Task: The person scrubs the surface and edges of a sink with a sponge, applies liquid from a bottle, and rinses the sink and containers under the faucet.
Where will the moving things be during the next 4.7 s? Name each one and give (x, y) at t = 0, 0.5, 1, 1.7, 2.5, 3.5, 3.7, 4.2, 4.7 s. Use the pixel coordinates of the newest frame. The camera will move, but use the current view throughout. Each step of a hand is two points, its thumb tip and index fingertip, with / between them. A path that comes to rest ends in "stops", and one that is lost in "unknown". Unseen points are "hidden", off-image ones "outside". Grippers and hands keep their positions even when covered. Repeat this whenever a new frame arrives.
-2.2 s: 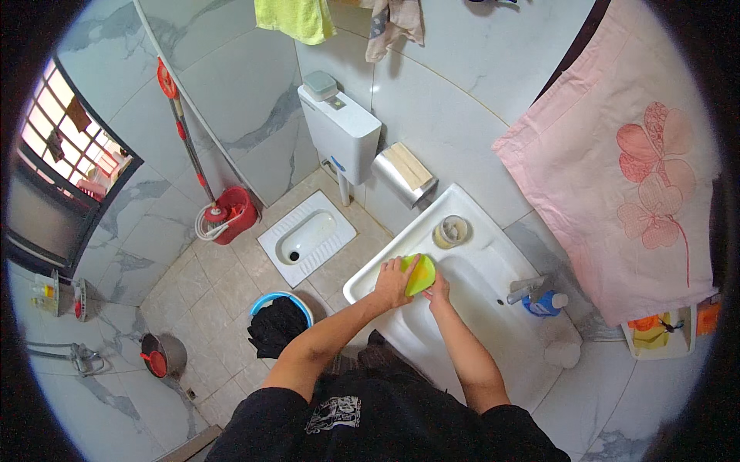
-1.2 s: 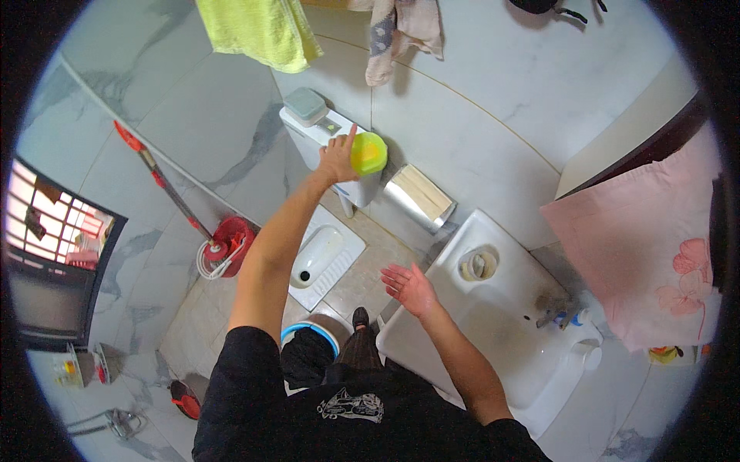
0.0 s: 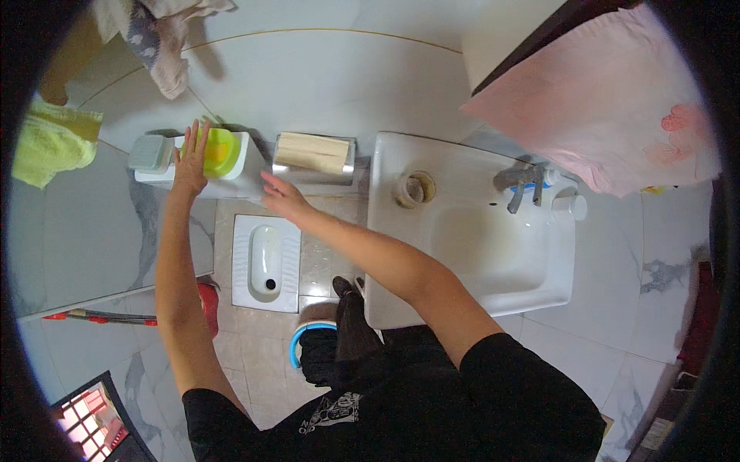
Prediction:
clear open jar: (414, 189) (414, 189) (433, 179) (474, 252) (448, 265) (437, 278) stops
gray scrubbing pad: (413, 191) (413, 191) (433, 180) (455, 196) (470, 208) (397, 162) (433, 170) (437, 166) (436, 143)
left hand: (193, 165)/(207, 123) (372, 239)/(357, 191) (434, 197)/(410, 167) (458, 263)/(463, 233) (445, 275)/(423, 256) (439, 290)/(413, 270) stops
right hand: (260, 201)/(261, 171) (430, 248)/(427, 238) (451, 238)/(454, 226) (457, 250)/(459, 248) (456, 212)/(457, 211) (379, 174)/(381, 173) (416, 179)/(418, 177) (423, 178)/(424, 174) (430, 144)/(428, 138)

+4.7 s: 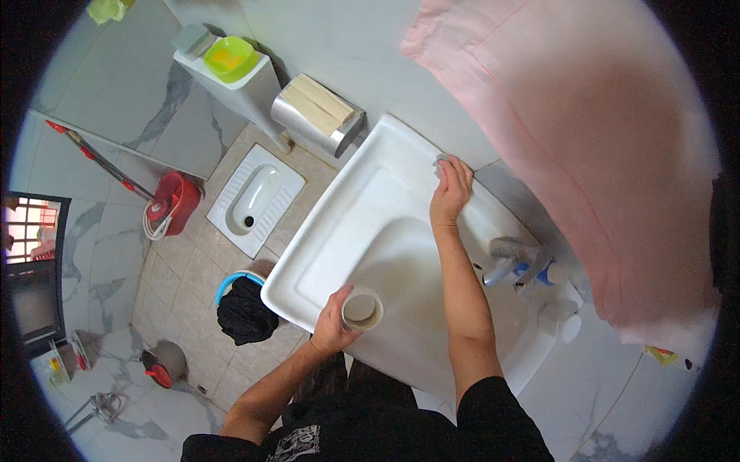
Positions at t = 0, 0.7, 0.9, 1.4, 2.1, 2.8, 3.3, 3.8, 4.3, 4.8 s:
clear open jar: (362, 308) (361, 312) (363, 309) (363, 306) (361, 306) (366, 307) (341, 307) (335, 310) (339, 312) (332, 314)
gray scrubbing pad: (444, 165) (458, 179) (466, 210) (437, 254) (456, 199) (395, 174) (376, 153) (343, 189) (386, 163) (385, 184)
left hand: (363, 324)/(349, 285) (363, 327)/(352, 287) (365, 324)/(356, 285) (368, 324)/(356, 283) (368, 324)/(351, 285) (372, 324)/(356, 283) (351, 324)/(327, 281) (348, 325)/(320, 282) (351, 327)/(325, 286) (350, 334)/(321, 290)
right hand: (442, 167)/(443, 159) (460, 178)/(465, 172) (461, 215)/(467, 212) (438, 261)/(442, 259) (445, 202)/(450, 195) (384, 183)/(384, 181) (371, 157)/(373, 150) (329, 209)/(329, 195) (374, 169)/(381, 158) (380, 191)/(384, 185)

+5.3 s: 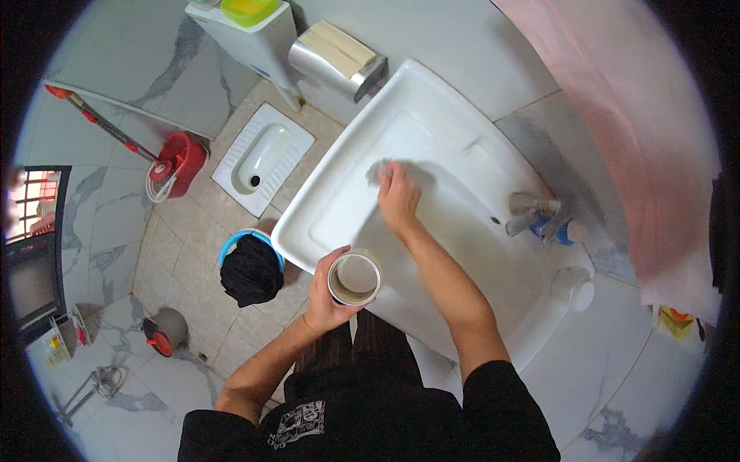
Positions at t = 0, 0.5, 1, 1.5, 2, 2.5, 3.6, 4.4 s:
clear open jar: (354, 277) (362, 290) (370, 296) (346, 301) (327, 310) (348, 209) (365, 174) (365, 174)
gray scrubbing pad: (383, 172) (446, 210) (428, 155) (327, 181) (307, 246) (435, 237) (491, 137) (474, 236)
left hand: (373, 300)/(343, 253) (379, 308)/(352, 262) (380, 313)/(359, 265) (364, 317)/(334, 275) (347, 327)/(314, 284) (363, 231)/(329, 185) (385, 234)/(370, 196) (500, 297)/(536, 281)
right hand: (380, 174)/(388, 169) (436, 207)/(445, 211) (432, 153)/(441, 149) (330, 191)/(326, 182) (303, 252)/(304, 245) (433, 244)/(436, 238) (474, 144)/(481, 131) (465, 233)/(472, 233)

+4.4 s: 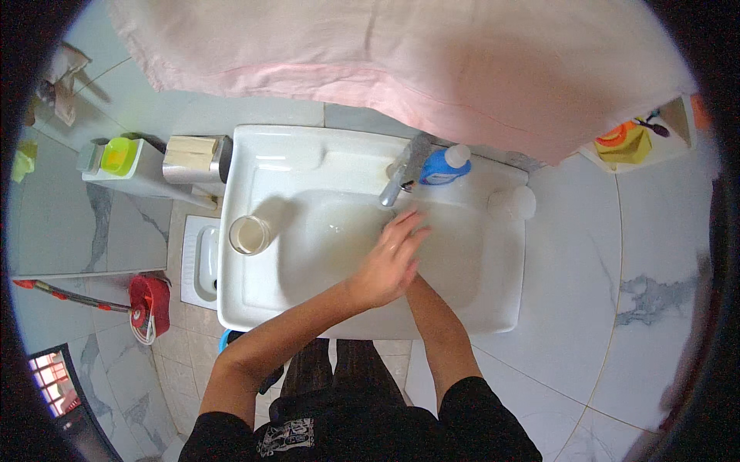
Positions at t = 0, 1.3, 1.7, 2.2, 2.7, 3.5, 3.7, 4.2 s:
gray scrubbing pad: (388, 223) hidden hidden hidden (357, 137) (368, 162) (368, 162) (377, 161)
blue detergent bottle: (444, 166) (416, 235) (418, 245) (398, 259) (384, 258) (378, 256) (359, 249) (334, 256)
left hand: (414, 261)/(428, 227) (407, 252)/(403, 225) (409, 260)/(405, 235) (395, 273)/(385, 248) (382, 272)/(371, 247) (378, 271)/(366, 246) (363, 264)/(347, 242) (342, 272)/(320, 252)
right hand: (382, 226)/(390, 220) (449, 161)/(452, 150) (435, 159)/(435, 151) (427, 117)/(425, 113) (340, 119)/(345, 132) (419, 146)/(416, 165) (430, 213)/(429, 211) (372, 180)/(378, 160)

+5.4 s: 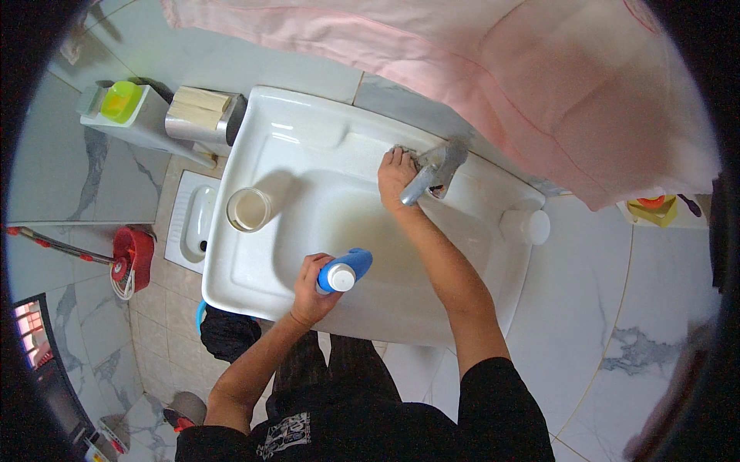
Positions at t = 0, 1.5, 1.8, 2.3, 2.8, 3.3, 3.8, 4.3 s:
gray scrubbing pad: (406, 156) (448, 182) (450, 180) (453, 175) (493, 191) (469, 188) (441, 185) (454, 232)
blue detergent bottle: (346, 270) (353, 266) (364, 268) (382, 276) (385, 278) (387, 279) (404, 260) (469, 173)
left hand: (343, 284)/(331, 260) (352, 279)/(339, 255) (361, 282)/(354, 256) (378, 288)/(376, 263) unknown
right hand: (389, 169)/(392, 160) (435, 190)/(434, 177) (416, 188)/(421, 177) (436, 185)/(435, 174) (478, 194)/(481, 188) (444, 181)/(446, 172) (408, 199)/(411, 191) (424, 228)/(425, 227)

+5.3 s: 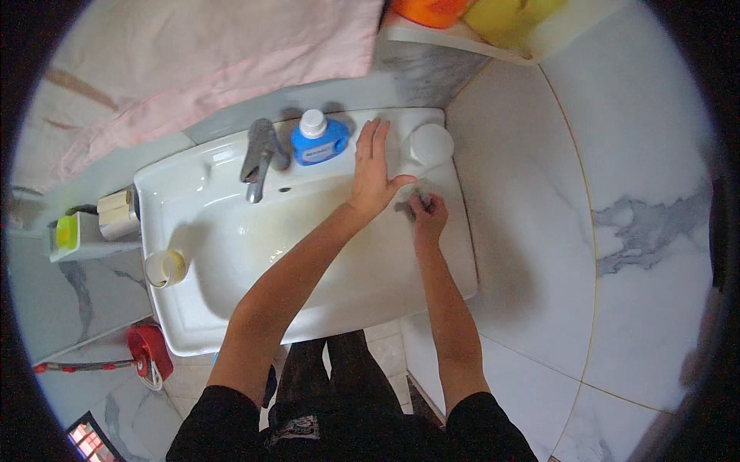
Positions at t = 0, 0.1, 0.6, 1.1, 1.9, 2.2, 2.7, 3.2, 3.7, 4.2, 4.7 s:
gray scrubbing pad: (416, 202) (429, 192) (420, 160) (371, 143) (420, 112) (355, 142) (434, 131) (433, 224) (402, 151) (337, 196) (378, 192)
white lidded jar: (429, 146) (429, 146) (369, 167) (311, 250) (324, 259) (329, 265) (316, 263) (320, 268) (304, 282) (292, 283) (291, 280)
left hand: (406, 176)/(383, 122) (423, 173)/(392, 117) (391, 185)/(352, 153) (335, 265)/(297, 237) (345, 277)/(307, 246) (347, 282)/(310, 252) (336, 281)/(298, 252) (339, 288)/(303, 257) (328, 298)/(287, 274) (317, 294)/(275, 279) (314, 292)/(272, 278)
right hand: (413, 200)/(423, 196) (427, 199)/(441, 189) (397, 173)/(423, 153) (347, 172)/(371, 141) (384, 131)/(413, 110) (343, 182)/(355, 145) (411, 164)/(428, 135) (411, 255)/(429, 225) (383, 177)/(395, 153) (336, 222)/(335, 202) (381, 202)/(366, 196)

